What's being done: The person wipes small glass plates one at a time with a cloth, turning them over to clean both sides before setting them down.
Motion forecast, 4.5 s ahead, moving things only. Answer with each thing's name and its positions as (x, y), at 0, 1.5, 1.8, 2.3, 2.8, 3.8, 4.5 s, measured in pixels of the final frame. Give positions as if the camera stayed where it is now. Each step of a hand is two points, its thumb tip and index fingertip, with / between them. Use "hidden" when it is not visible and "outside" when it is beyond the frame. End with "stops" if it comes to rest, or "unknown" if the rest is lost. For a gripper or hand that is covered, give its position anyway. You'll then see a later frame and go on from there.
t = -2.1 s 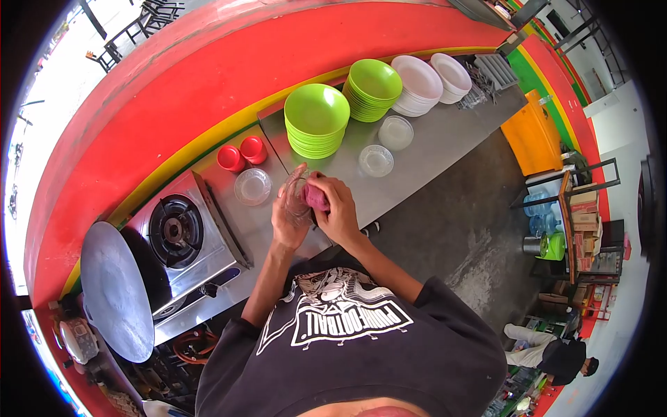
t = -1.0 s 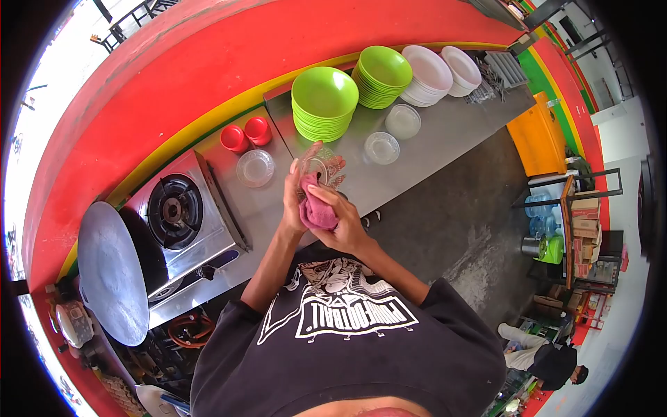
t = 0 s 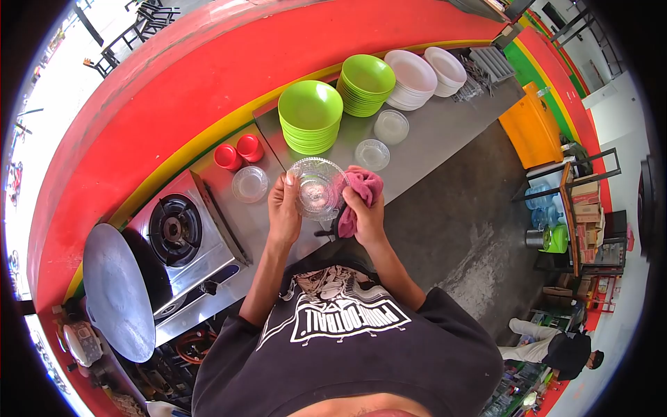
pink cloth: (360, 193) (354, 172) (340, 183) (348, 186) (359, 190) (341, 213) (383, 188)
small clear glass plate: (316, 188) (329, 189) (326, 208) (325, 208) (333, 199) (308, 211) (362, 191)
left hand: (289, 174)/(300, 181) (309, 175)/(315, 194) (317, 181)/(312, 204) (311, 181)/(305, 212) (312, 187)/(335, 190) (279, 190)/(297, 205) (347, 165)/(355, 172)
right hand: (345, 191)/(354, 169) (354, 152)/(347, 158) (328, 173)/(331, 173) (335, 172)/(337, 177) (360, 168)/(354, 172) (336, 202)/(337, 191) (373, 189)/(373, 179)

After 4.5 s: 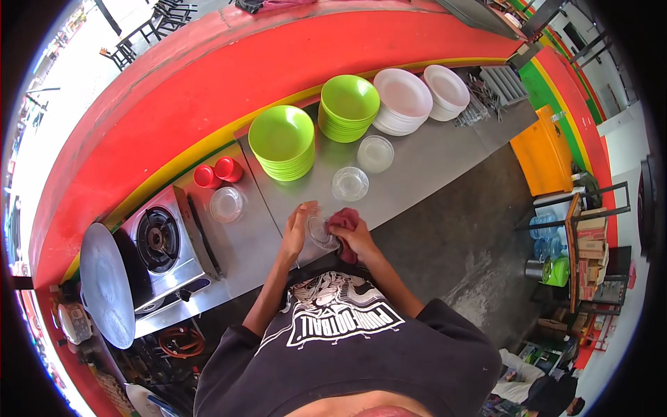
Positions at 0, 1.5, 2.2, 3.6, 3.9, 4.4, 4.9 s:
pink cloth: (343, 227) (382, 196) (279, 224) (241, 220) (264, 218) (309, 218) (366, 192)
small clear glass plate: (322, 228) (351, 180) stops
small clear glass plate: (227, 204) (227, 204) (227, 204) (217, 208) (238, 211) (290, 202) (354, 190)
left hand: (302, 204)/(313, 210) (338, 187)/(328, 185) (235, 244)/(232, 241) (215, 217)/(210, 212) (232, 212)/(228, 202) (268, 193)/(277, 177) (354, 185)/(353, 167)
right hand: (330, 229)/(333, 217) (373, 190)/(374, 190) (268, 214)/(269, 213) (235, 207)/(238, 204) (253, 206)/(257, 203) (300, 209)/(303, 199) (356, 194)/(357, 176)

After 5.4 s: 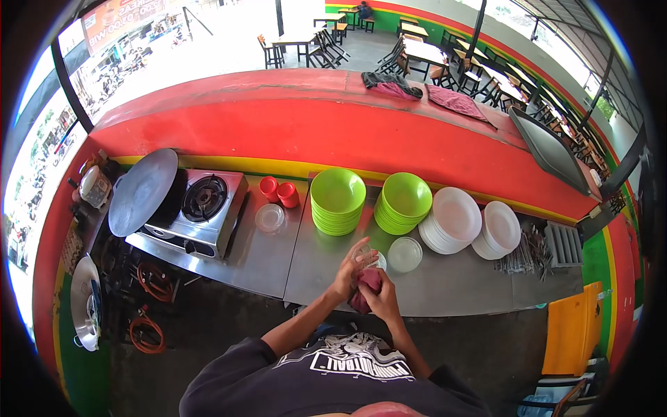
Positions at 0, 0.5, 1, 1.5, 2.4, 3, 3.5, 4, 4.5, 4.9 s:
pink cloth: (367, 286) (381, 279) (369, 292) (371, 283) (371, 286) (373, 281) (383, 279) (383, 270) (385, 268) (403, 275)
small clear glass plate: (364, 262) (372, 268) (369, 265) (365, 264) (360, 260) (362, 254) (378, 251) (376, 241) (377, 240) (386, 247)
left hand: (357, 258)/(365, 240) (372, 275)/(379, 251) (365, 263)/(372, 246) (360, 258)/(369, 243) (352, 245)/(367, 238) (354, 236)/(371, 231) (373, 234)/(385, 230) (372, 228)/(384, 224) (372, 225)/(382, 222) (379, 226)/(390, 235)
right hand: (360, 285)/(365, 274) (374, 276)/(384, 262) (362, 291)/(365, 275) (367, 286)/(371, 268) (362, 290)/(363, 274) (364, 286)/(365, 269) (374, 282)/(377, 264) (373, 277)/(378, 256) (374, 275)/(381, 254) (393, 273)/(399, 261)

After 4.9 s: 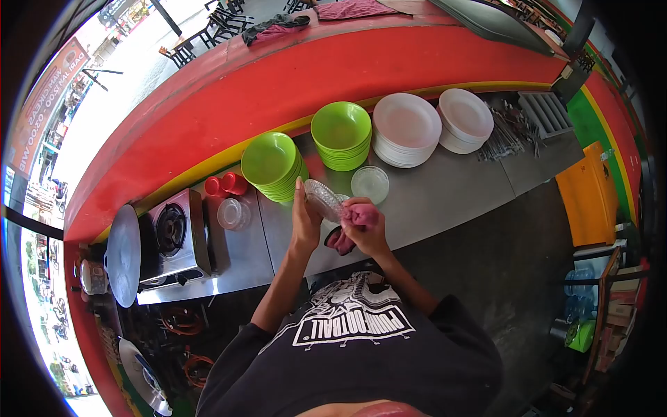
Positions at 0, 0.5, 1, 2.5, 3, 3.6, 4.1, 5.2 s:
pink cloth: (355, 222) (363, 232) (378, 237) (362, 235) (358, 240) (353, 236) (359, 234) (314, 235)
small clear glass plate: (323, 200) (334, 216) (348, 226) (344, 227) (340, 252) (323, 215) (337, 211) (340, 211)
left hand: (300, 183)/(320, 186) (318, 199)/(321, 215) (329, 211)/(342, 216) (323, 218)/(340, 217) (337, 237)/(346, 238) (315, 215)/(320, 211) (345, 227)/(349, 214) (285, 233)/(269, 220)
right hand: (342, 225)/(344, 208) (358, 214)/(358, 205) (375, 204)/(371, 208) (373, 207)/(362, 212) (354, 215)/(350, 220) (349, 223)/(353, 222) (358, 219)/(358, 223) (314, 214)/(314, 217)

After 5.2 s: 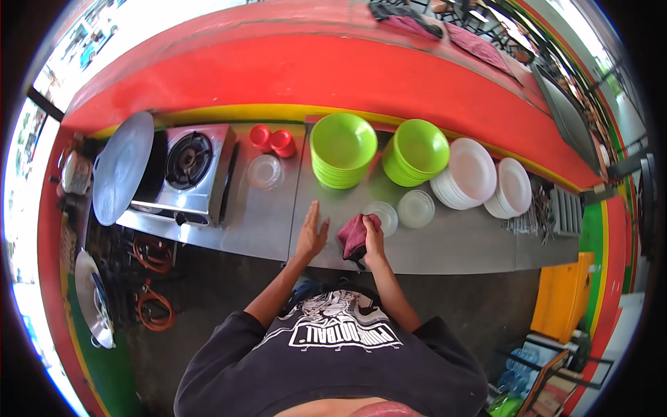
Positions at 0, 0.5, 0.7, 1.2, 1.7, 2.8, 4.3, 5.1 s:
pink cloth: (354, 236) (276, 194) (271, 193) (266, 195) (274, 203) (352, 246) (365, 250) (359, 252)
small clear glass plate: (265, 171) (265, 171) (265, 171) (262, 173) (255, 174) (325, 254) (355, 234) (349, 226)
left hand: (327, 222)/(316, 202) (247, 186)/(240, 180) (252, 176)/(244, 168) (251, 177)/(245, 166) (244, 177)/(241, 172) (310, 237)/(338, 238) (361, 211)/(365, 206) (353, 204)/(353, 193)
right hand: (365, 216)/(360, 218) (275, 179)/(280, 181) (268, 177)/(272, 180) (267, 176)/(269, 181) (274, 185)/(276, 188) (342, 242)/(347, 238) (368, 232)/(361, 227) (353, 245)/(349, 231)

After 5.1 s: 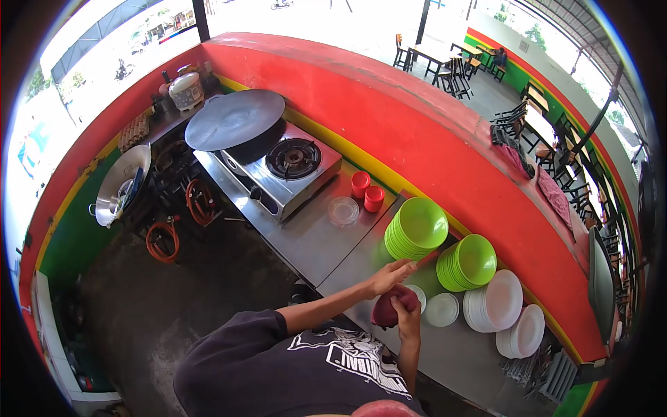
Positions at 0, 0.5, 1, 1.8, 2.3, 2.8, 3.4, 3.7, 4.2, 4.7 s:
pink cloth: (392, 306) (395, 306) (402, 316) (402, 318) (395, 327) (402, 323) (406, 323) (403, 325) (413, 326) (422, 338)
small clear glass plate: (394, 286) (394, 289) (404, 299) (402, 285) (400, 304) (402, 306) (407, 305) (402, 306) (415, 307) (412, 325)
left hand: (412, 266)/(412, 262) (408, 272)/(407, 266) (413, 278)/(419, 280) (394, 262)/(400, 276) (409, 289)/(390, 293) (408, 288)/(391, 297) (404, 281)/(387, 299) (409, 283)/(387, 295) (416, 296)/(421, 298) (424, 315)/(424, 318)
right hand: (392, 299)/(394, 287) (391, 302)/(398, 286) (399, 315)/(410, 294) (404, 310)/(412, 304) (422, 312)/(417, 311) (433, 307)/(424, 310) (435, 306)/(427, 310) (428, 305)/(421, 310) (440, 309)/(433, 313) (444, 321)/(435, 324)

